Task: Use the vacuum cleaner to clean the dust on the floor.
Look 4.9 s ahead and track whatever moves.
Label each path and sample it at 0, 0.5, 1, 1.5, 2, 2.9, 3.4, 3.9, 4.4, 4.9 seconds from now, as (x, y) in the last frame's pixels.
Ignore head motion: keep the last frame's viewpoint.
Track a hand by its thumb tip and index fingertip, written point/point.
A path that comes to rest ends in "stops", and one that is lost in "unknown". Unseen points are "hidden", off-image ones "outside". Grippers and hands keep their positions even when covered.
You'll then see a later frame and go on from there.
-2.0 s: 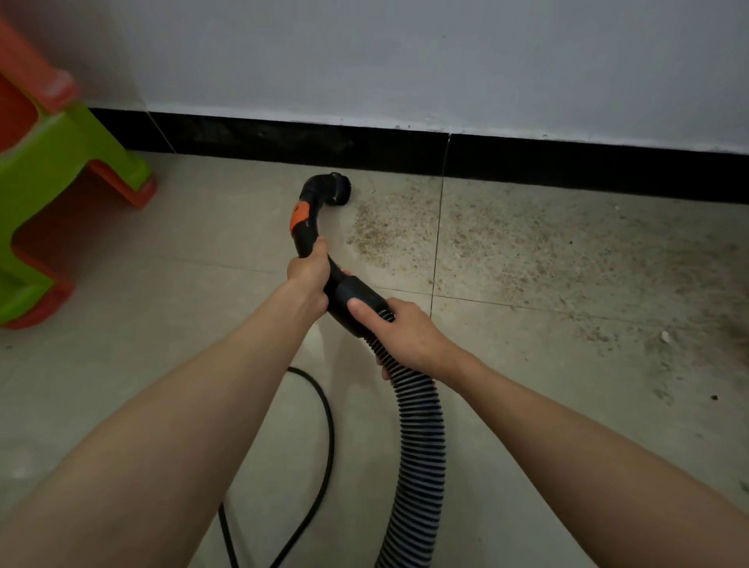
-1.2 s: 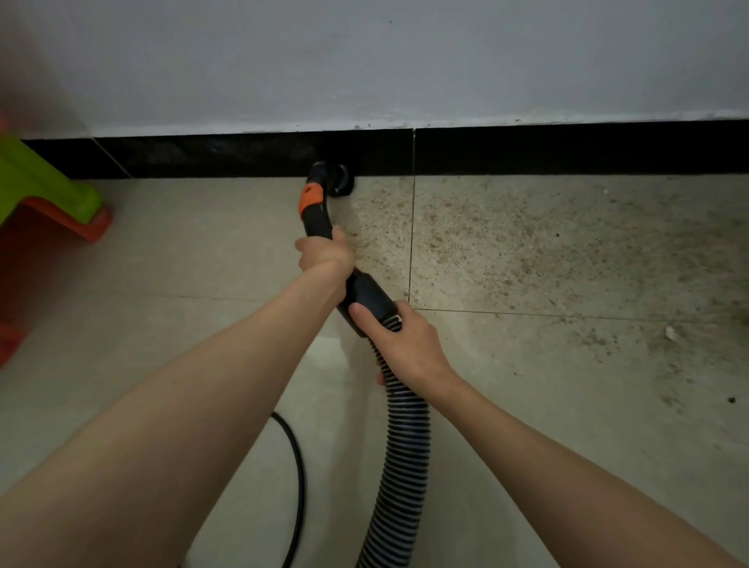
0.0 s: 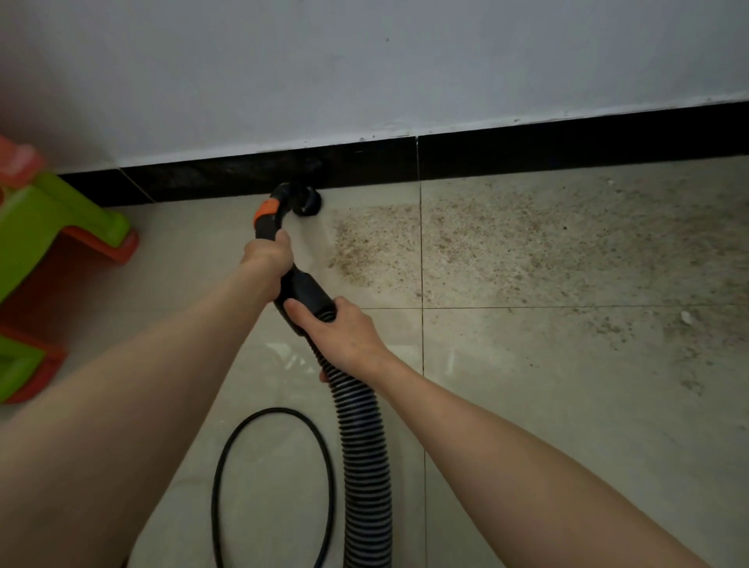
black vacuum hose with orange-trimmed handle and brush nozzle: (303, 294) (337, 312) (388, 308) (317, 305) (309, 322) (382, 320) (356, 314) (292, 330) (316, 345) (350, 347)
left hand: (281, 230)/(269, 251) (316, 237)/(311, 263) (373, 230)/(363, 253) (297, 231)/(290, 258) (284, 247)/(275, 271) (363, 239)/(347, 261) (346, 234)/(329, 259) (275, 254)/(265, 280) (295, 264)/(286, 291) (331, 264)/(324, 289)
right hand: (286, 302)/(312, 319) (320, 320)/(347, 340) (371, 314)/(392, 340) (293, 315)/(321, 337) (286, 333)/(314, 354) (368, 330)/(387, 362) (336, 324)/(358, 354) (268, 347)/(298, 366) (292, 364)/(322, 385) (331, 368)/(358, 389)

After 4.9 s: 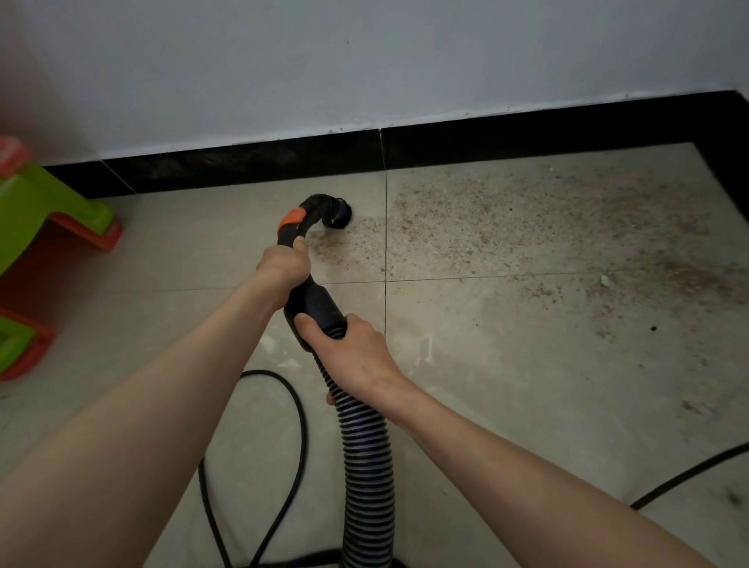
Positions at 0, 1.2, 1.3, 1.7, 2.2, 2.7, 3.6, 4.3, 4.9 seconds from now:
black vacuum hose with orange-trimmed handle and brush nozzle: (316, 307) (264, 310) (264, 315) (279, 333) (328, 339) (360, 342) (251, 355) (294, 365) (343, 358)
left hand: (300, 238)/(295, 263) (242, 247)/(229, 270) (239, 251)/(229, 273) (258, 261)/(251, 285) (308, 259)/(295, 279) (343, 261)/(324, 275) (233, 279)/(226, 301) (276, 282)/(268, 304) (329, 271)/(309, 290)
right hand: (295, 315)/(321, 337) (238, 321)/(271, 340) (237, 329)/(269, 348) (252, 346)/(283, 365) (306, 348)/(330, 370) (341, 352)/(359, 375) (219, 373)/(252, 394) (262, 384)/(293, 403) (322, 373)/(343, 401)

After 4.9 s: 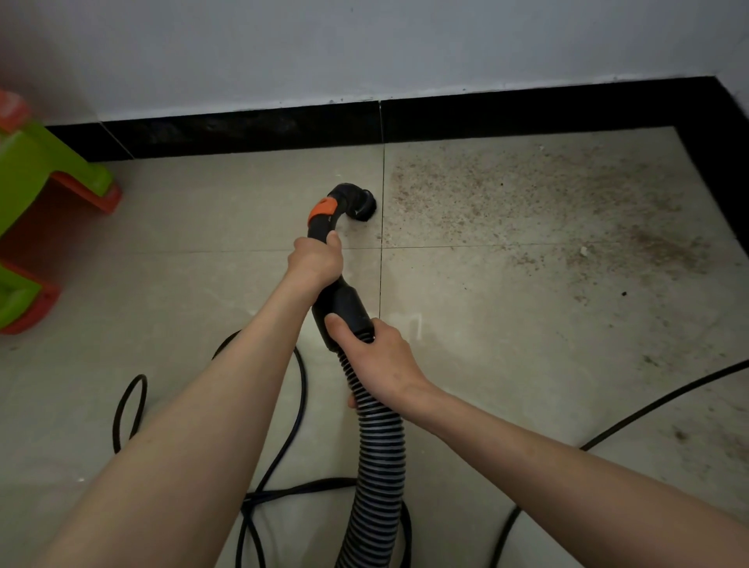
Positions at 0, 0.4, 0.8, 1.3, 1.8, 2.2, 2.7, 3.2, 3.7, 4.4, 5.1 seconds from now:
black vacuum hose with orange-trimmed handle and brush nozzle: (343, 308) (338, 307) (279, 297) (299, 325) (347, 327) (354, 335) (348, 400) (320, 476) (334, 410) (349, 288) (413, 248)
left hand: (330, 231)/(310, 250) (329, 230)/(311, 250) (259, 231)/(246, 254) (279, 248)/(265, 270) (333, 245)/(318, 267) (341, 251)/(326, 273) (331, 290)/(328, 316) (324, 334)/(307, 351) (325, 293)/(311, 313) (337, 213)/(340, 239) (399, 203)/(396, 219)
right hand: (326, 313)/(344, 340) (317, 313)/(337, 335) (256, 310)/(284, 331) (274, 333)/(299, 356) (325, 336)/(346, 361) (331, 347)/(352, 370) (328, 424)/(348, 435) (296, 466)/(290, 501) (321, 388)/(322, 438) (332, 302)/(346, 321) (409, 243)/(410, 282)

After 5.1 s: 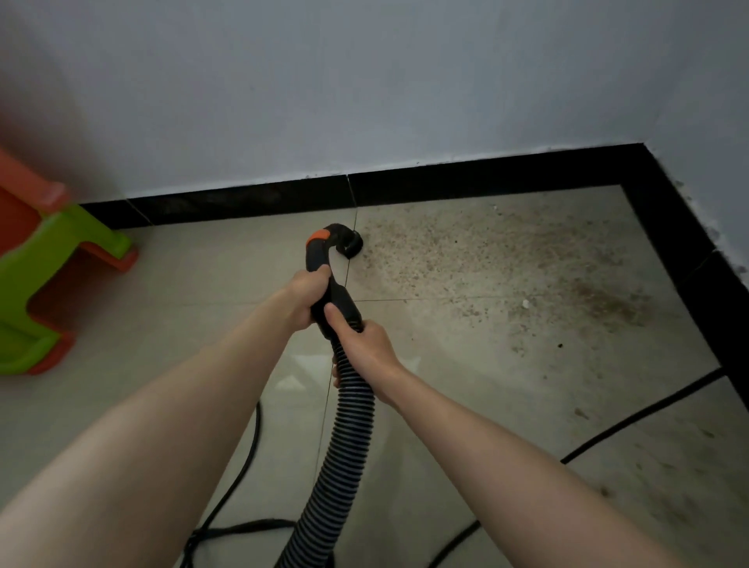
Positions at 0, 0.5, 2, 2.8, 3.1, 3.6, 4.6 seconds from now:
black vacuum hose with orange-trimmed handle and brush nozzle: (338, 307) (351, 315) (379, 297) (428, 297) (447, 296) (402, 293) (362, 306)
left hand: (330, 268)/(331, 281) (342, 264)/(334, 284) (362, 242)/(354, 255) (417, 240)/(407, 251) (439, 239)/(429, 251) (393, 238)/(385, 249) (346, 256)/(337, 268)
right hand: (322, 305)/(333, 337) (342, 318)/(358, 335) (368, 297)/(376, 308) (419, 295)/(424, 306) (437, 296)/(443, 307) (389, 291)/(398, 305) (346, 296)/(359, 318)

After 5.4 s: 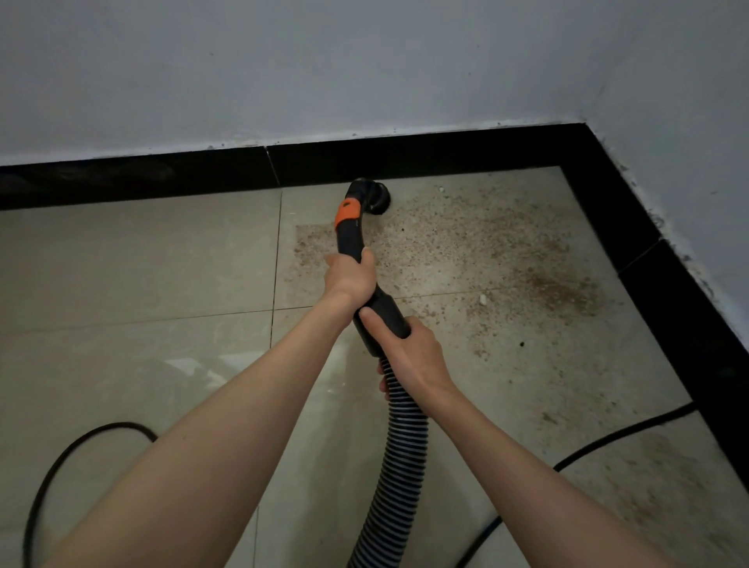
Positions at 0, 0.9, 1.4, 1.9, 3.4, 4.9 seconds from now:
black vacuum hose with orange-trimmed handle and brush nozzle: (382, 314) (294, 323) (308, 348) (352, 342) (303, 363) (421, 360)
left hand: (364, 248)/(349, 262) (256, 252)/(267, 276) (266, 274)/(275, 298) (315, 261)/(318, 287) (265, 279)/(268, 302) (399, 271)/(391, 296)
right hand: (362, 308)/(379, 334) (265, 320)/(291, 338) (277, 351)/(305, 370) (325, 339)/(348, 365) (271, 363)/(296, 380) (402, 354)/(416, 385)

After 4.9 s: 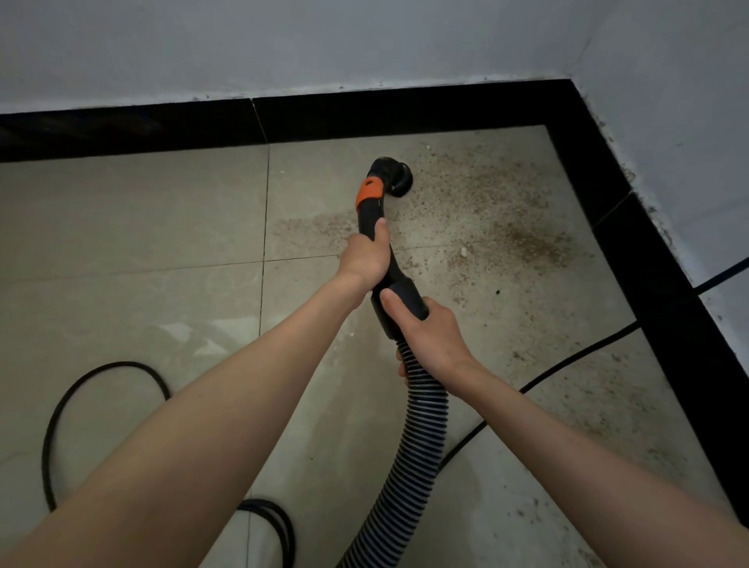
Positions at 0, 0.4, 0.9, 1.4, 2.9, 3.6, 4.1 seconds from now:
black vacuum hose with orange-trimmed handle and brush nozzle: (401, 300) (346, 272) (295, 321) (328, 365) (308, 356) (375, 385) (394, 379)
left hand: (382, 218)/(376, 245) (326, 196)/(327, 223) (258, 245)/(260, 266) (274, 267)/(272, 289) (259, 263)/(264, 284) (334, 282)/(327, 302) (385, 272)/(372, 290)
right hand: (382, 290)/(395, 319) (324, 262)/(343, 287) (262, 319)/(289, 340) (294, 370)/(325, 389) (272, 359)/(306, 378) (346, 381)/(366, 395) (379, 353)/(381, 361)

